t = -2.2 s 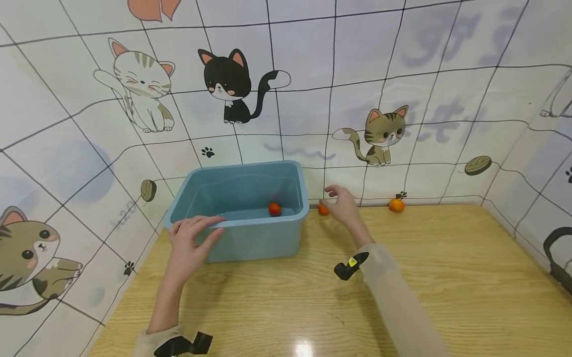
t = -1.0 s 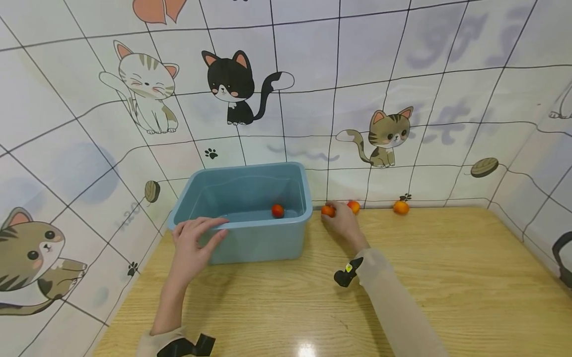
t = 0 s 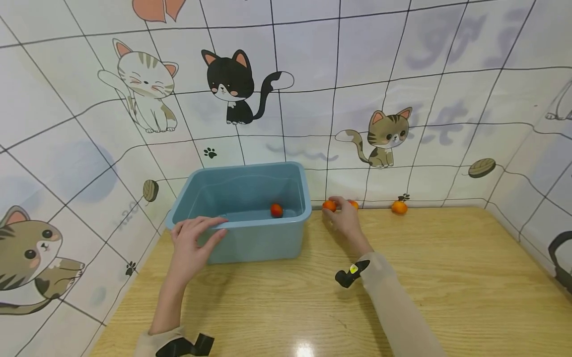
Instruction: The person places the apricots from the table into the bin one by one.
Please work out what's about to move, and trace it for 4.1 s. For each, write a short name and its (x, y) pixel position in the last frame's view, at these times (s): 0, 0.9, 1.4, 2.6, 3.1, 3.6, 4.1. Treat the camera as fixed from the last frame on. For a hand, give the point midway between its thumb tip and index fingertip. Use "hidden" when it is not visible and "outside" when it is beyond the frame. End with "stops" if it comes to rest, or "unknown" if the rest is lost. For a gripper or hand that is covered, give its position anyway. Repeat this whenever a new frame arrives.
small orange apricot: (330, 206) (323, 190) (322, 185) (296, 192) (260, 203) (222, 214) (222, 214)
right hand: (330, 204) (324, 190) (322, 184) (296, 193) stops

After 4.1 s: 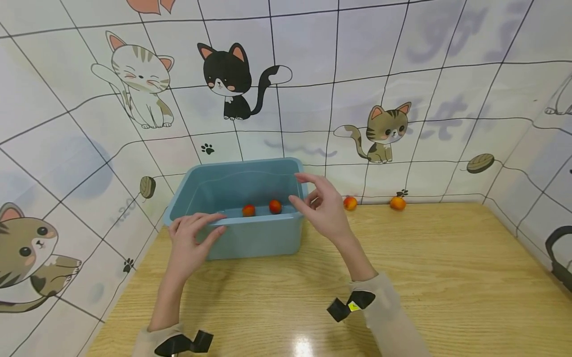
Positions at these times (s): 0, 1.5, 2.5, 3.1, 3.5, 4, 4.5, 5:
right hand: (297, 188) (335, 171) (351, 192) (352, 202) (350, 204) (352, 206) (352, 205) (346, 200)

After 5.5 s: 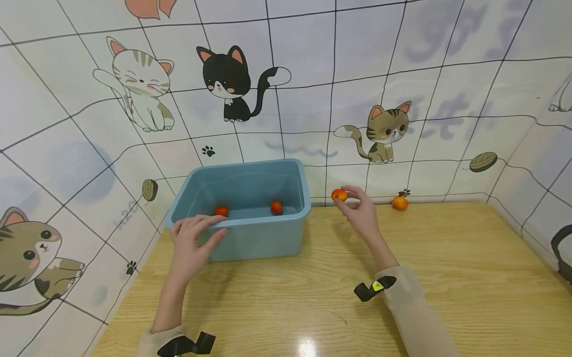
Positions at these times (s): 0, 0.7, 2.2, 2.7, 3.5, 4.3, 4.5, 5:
small orange apricot: (339, 195) (324, 184) (290, 210) hidden hidden hidden hidden hidden
right hand: (341, 194) (326, 184) (295, 192) (295, 193) (302, 193) (331, 191) (339, 190) (359, 189)

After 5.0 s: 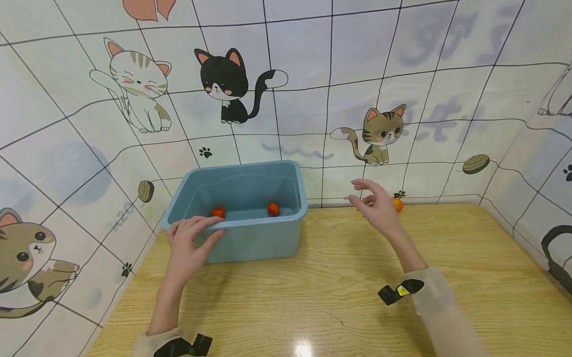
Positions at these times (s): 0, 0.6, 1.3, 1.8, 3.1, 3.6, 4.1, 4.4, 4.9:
right hand: (355, 190) (378, 191) (396, 200) (397, 203) stops

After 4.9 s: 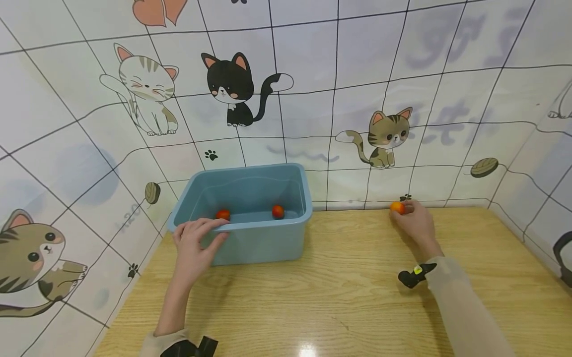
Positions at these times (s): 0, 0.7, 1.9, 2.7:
small orange apricot: (397, 207) (386, 195) (340, 187) (302, 196)
right hand: (401, 209) (389, 195) (343, 188) (306, 198)

